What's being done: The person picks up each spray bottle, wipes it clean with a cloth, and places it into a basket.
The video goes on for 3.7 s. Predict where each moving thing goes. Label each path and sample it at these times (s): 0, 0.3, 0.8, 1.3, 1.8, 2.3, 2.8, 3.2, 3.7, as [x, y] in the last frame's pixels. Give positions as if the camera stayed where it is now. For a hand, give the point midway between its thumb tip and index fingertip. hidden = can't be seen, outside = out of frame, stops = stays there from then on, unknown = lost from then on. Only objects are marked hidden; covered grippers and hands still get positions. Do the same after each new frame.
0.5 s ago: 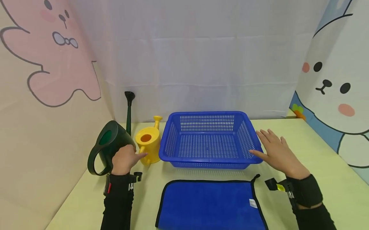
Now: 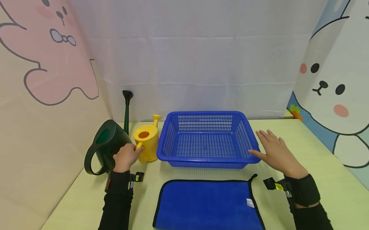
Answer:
yellow watering can: [147, 142] [147, 139] [143, 135] [137, 128] [150, 131] [163, 134] [168, 137] [171, 137] [171, 135]
blue cloth with black trim: [207, 205] [207, 205] [207, 205] [207, 205] [207, 205] [207, 205] [201, 202] [216, 195] [221, 170]
left hand: [139, 153] [137, 141] [132, 136] [122, 129] [133, 130] [145, 138] [150, 140] [150, 139] [154, 140]

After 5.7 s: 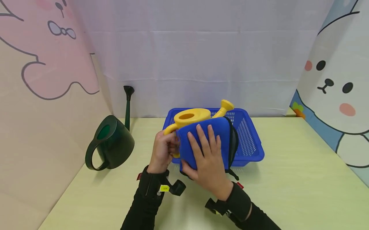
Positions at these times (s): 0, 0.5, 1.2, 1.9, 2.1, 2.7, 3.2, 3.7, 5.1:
yellow watering can: [191, 119] [187, 130] [192, 119] [189, 130] [188, 128] [194, 120] [189, 132] [190, 123] [191, 130]
right hand: [186, 149] [203, 136] [185, 148] [207, 132] [200, 138] [186, 148] [210, 131] [194, 143] [200, 141]

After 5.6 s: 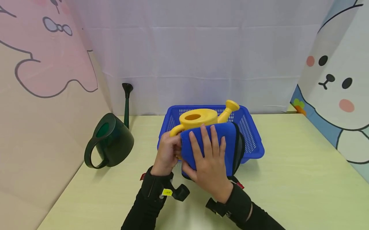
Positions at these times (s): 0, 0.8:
yellow watering can: [197, 120] [190, 128]
blue cloth with black trim: [212, 146] [204, 146]
right hand: [187, 148] [201, 138]

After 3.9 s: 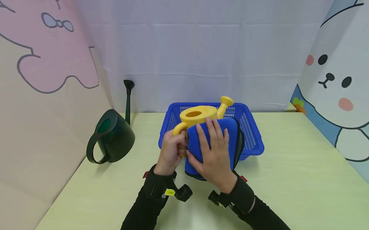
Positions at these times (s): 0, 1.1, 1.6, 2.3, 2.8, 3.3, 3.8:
yellow watering can: [197, 118] [194, 124] [192, 123] [197, 130] [198, 119] [192, 129] [196, 130]
blue cloth with black trim: [214, 142] [207, 144] [207, 145] [212, 146] [220, 139] [208, 146] [213, 146]
right hand: [192, 140] [200, 136] [201, 135] [222, 122] [193, 147] [214, 134] [225, 124]

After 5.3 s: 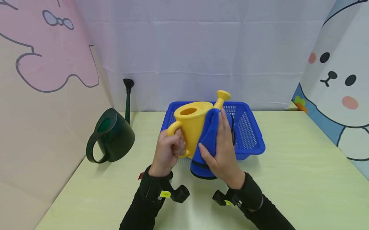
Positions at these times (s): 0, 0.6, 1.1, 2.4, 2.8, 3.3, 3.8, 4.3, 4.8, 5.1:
yellow watering can: [193, 127] [194, 116] [192, 127] [192, 127] [194, 128] [197, 117] [192, 125] [192, 126] [196, 118] [192, 127]
right hand: [210, 129] [187, 145] [209, 130] [208, 131] [213, 126] [192, 142] [206, 132] [205, 133] [191, 143] [205, 133]

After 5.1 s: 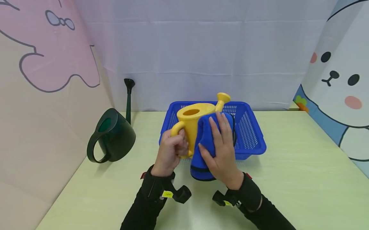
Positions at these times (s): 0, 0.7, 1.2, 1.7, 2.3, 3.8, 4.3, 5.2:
yellow watering can: [192, 126] [192, 123] [195, 118] [195, 128] [195, 118] [197, 119] [193, 127] [197, 119]
blue cloth with black trim: [207, 142] [208, 143] [213, 141] [209, 147] [216, 142] [217, 144] [208, 145] [217, 143]
right hand: [205, 132] [201, 135] [197, 139] [216, 125] [196, 139] [194, 142] [206, 133] [193, 143]

